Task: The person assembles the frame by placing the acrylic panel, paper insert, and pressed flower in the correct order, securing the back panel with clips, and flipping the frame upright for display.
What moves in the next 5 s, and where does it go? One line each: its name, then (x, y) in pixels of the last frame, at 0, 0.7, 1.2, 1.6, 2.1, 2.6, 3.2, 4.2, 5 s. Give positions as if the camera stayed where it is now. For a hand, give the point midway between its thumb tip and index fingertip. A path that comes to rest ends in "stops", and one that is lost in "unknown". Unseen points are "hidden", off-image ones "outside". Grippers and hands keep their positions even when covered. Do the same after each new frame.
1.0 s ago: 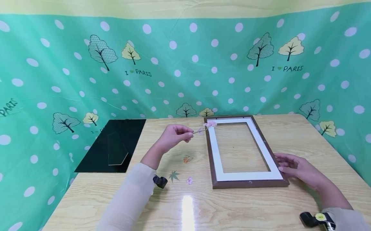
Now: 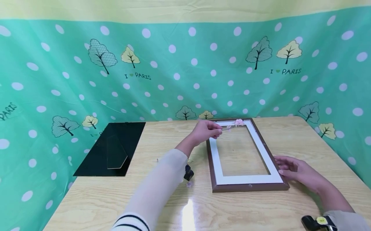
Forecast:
pink pressed flower with long stem: (235, 124) (236, 125) (236, 134) (235, 136) stops
left hand: (220, 131) (223, 131) (225, 138) (224, 140) (223, 139) (213, 132) (195, 135) (171, 175) (168, 177)

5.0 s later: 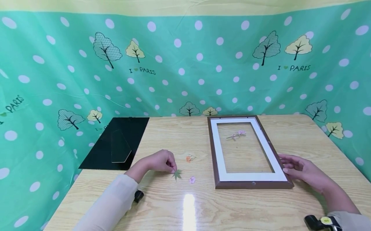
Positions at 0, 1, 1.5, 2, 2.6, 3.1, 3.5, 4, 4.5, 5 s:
green pressed maple leaf: (177, 174) (186, 161) (197, 152) (213, 140) (233, 136) (242, 135) (244, 137) (244, 139) (244, 142) (244, 142)
left hand: (172, 173) (180, 161) (192, 153) (207, 142) (228, 137) (237, 137) (240, 139) (242, 140) (242, 136) (232, 132)

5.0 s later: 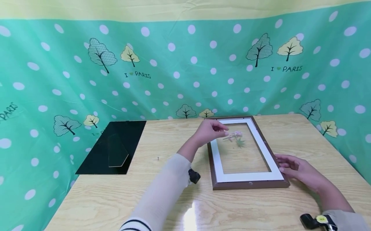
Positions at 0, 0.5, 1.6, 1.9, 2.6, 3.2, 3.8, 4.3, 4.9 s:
left hand: (227, 133) (211, 140) (191, 160) (191, 161) (191, 162) (189, 161) (190, 163) stops

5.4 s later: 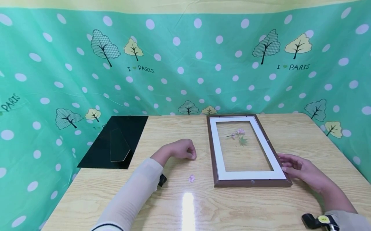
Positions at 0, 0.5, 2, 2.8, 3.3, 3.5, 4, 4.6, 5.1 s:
left hand: (192, 159) (187, 154) (185, 156) stops

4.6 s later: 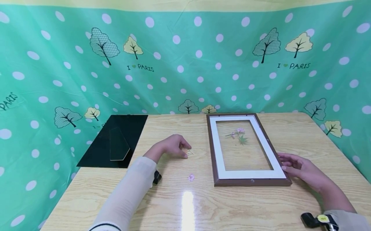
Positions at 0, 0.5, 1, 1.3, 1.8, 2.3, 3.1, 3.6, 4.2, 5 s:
small orange pressed flower: (188, 152) (187, 153) (184, 157) (183, 158) (175, 154) (175, 155) (178, 154) (179, 154) stops
left hand: (186, 154) (185, 156) (180, 153) (178, 152) (173, 151) (174, 152) (170, 154) (170, 155) (171, 154) (172, 157)

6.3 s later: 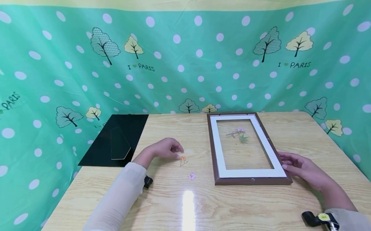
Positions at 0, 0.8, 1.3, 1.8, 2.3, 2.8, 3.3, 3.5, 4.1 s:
small orange pressed flower: (183, 160) (182, 160) (183, 160) (185, 153) (197, 143) (215, 135) (226, 135) (229, 136) (231, 138)
left hand: (178, 157) (179, 162) (179, 160) (183, 153) (195, 143) (215, 135) (225, 135) (228, 136) (230, 137)

